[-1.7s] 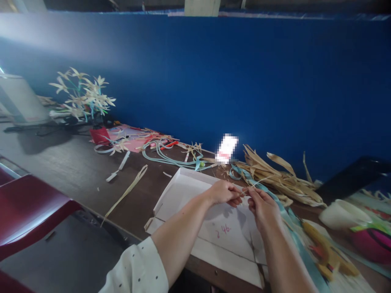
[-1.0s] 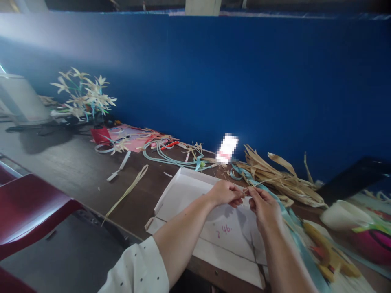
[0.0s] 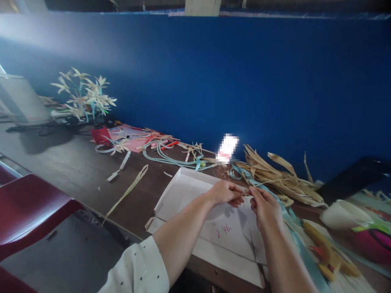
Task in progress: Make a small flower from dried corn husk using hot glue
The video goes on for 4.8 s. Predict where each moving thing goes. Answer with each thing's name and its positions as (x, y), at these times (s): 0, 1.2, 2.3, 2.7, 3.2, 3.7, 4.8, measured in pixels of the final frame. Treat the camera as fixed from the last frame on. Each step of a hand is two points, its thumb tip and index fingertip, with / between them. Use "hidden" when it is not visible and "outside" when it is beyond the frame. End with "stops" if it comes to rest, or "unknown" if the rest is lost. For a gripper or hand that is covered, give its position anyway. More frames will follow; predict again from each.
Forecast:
left hand: (244, 195)/(245, 196) (240, 190)/(241, 194) (241, 191)/(240, 194) stops
right hand: (250, 185)/(250, 188) (249, 186)/(249, 188) (248, 185)/(249, 187) (248, 185)/(248, 187) (247, 188)/(246, 186) (247, 190)/(242, 186) (250, 187)/(248, 187)

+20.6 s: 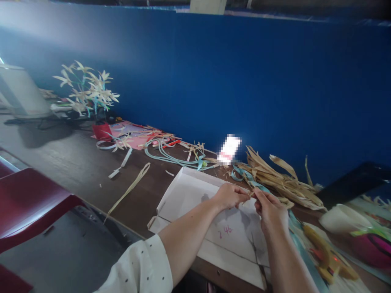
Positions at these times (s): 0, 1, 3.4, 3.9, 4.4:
small corn husk flower: (252, 195) (252, 195) (242, 196) stops
yellow hot glue gun: (327, 254) (327, 254) (327, 254) (340, 230) (351, 207)
left hand: (252, 197)/(249, 199) (249, 198)/(249, 199) (242, 193)/(243, 195) (242, 193)/(241, 194) (241, 190)/(240, 193)

